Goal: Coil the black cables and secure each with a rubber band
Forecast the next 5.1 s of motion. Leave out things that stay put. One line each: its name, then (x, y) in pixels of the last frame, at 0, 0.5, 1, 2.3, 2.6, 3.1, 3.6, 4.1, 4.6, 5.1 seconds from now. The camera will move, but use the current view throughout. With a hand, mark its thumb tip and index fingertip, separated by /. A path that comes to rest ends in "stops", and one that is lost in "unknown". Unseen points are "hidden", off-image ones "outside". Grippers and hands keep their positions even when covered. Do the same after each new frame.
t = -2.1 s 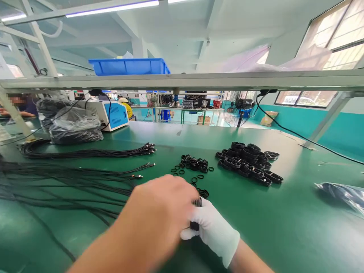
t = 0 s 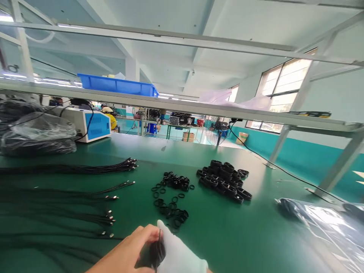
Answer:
black cable: (158, 250) (154, 245) (171, 243) (153, 242) (152, 244) (154, 248) (145, 258) (150, 245) (149, 253) (147, 256)
left hand: outside/(166, 241) (148, 254)/(150, 258) outside (146, 229)/(157, 229) (146, 229)/(155, 228) (147, 232)/(156, 230) (152, 231)/(151, 231) (153, 247)/(147, 253) (139, 251)/(150, 239) (136, 248)/(149, 241)

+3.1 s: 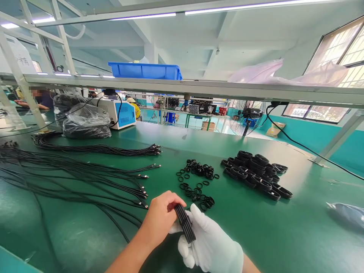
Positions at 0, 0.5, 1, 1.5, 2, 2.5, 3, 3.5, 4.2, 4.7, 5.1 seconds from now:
black cable: (185, 223) (178, 229) (182, 219) (181, 226) (180, 228) (184, 227) (185, 228) (184, 229) (187, 218) (187, 216) (185, 219)
left hand: (178, 208)/(186, 208) (184, 208)/(181, 208) (185, 222)/(179, 225) (171, 222)/(181, 215) (169, 220)/(180, 216) (173, 217)/(177, 221) (170, 209)/(176, 214) (178, 211)/(182, 209) (174, 208)/(177, 215) (180, 220)/(181, 231) (172, 208)/(181, 202)
right hand: (194, 204)/(175, 221) (185, 213)/(171, 215) (178, 236)/(174, 216) (178, 247)/(172, 223) (174, 259)/(168, 225) (186, 241)/(175, 224) (193, 230)/(175, 222) (186, 239)/(173, 223) (181, 237)/(179, 206) (179, 229)/(182, 199) (182, 240)/(176, 206)

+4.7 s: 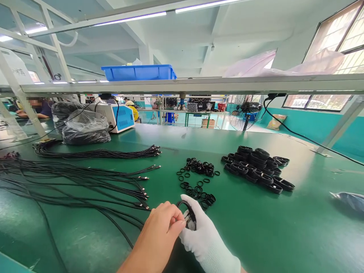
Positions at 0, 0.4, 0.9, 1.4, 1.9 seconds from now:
black cable: (187, 215) (185, 218) (182, 221) (183, 221) (186, 229)
left hand: (180, 220)/(181, 231) (170, 208)/(180, 201) (176, 216)/(184, 205) (178, 217)/(187, 209) (179, 218)/(187, 210)
right hand: (179, 229)/(182, 199) (182, 240)/(176, 206) (174, 241)/(173, 217) (176, 236)/(174, 225) (187, 214)/(173, 220)

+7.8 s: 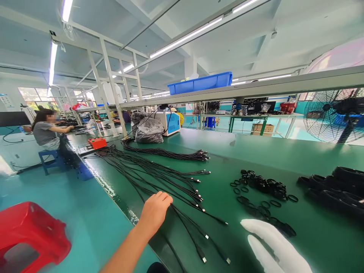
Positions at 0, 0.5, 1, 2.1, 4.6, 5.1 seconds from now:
black cable: (191, 221) (192, 218) (208, 219) (237, 241) (276, 244) (272, 255)
left hand: (166, 202)/(171, 208) (177, 200)/(181, 201) (182, 208)/(186, 210) (234, 232)/(242, 236) (241, 222)/(247, 238) (264, 246)/(257, 238)

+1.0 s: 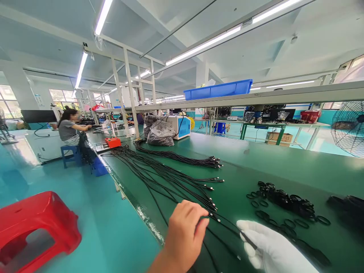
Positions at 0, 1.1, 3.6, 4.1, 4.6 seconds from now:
black cable: (227, 228) (262, 257) (311, 267) outside (303, 251)
left hand: (200, 213)/(205, 216) (260, 246)/(269, 252) (266, 237)/(274, 256) (297, 268)/(288, 258) unknown
right hand: (242, 225)/(237, 231) outside outside/(294, 257) outside (305, 239)/(280, 225)

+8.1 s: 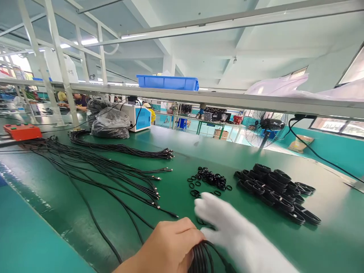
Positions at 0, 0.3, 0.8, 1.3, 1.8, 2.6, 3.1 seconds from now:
black cable: (200, 258) (196, 246) (194, 242) (192, 243) (190, 241) (204, 221) (203, 221)
left hand: (193, 243)/(209, 250) (188, 233)/(202, 240) (192, 230)/(191, 228) (178, 234)/(191, 235) (181, 236)/(194, 231) (191, 217)/(187, 223) (186, 219)/(185, 225)
right hand: (223, 251)/(200, 219) (196, 244)/(187, 228) (184, 255)/(174, 252) outside/(184, 266) (180, 263)/(183, 247) (193, 223)/(193, 213) (196, 228)/(198, 223)

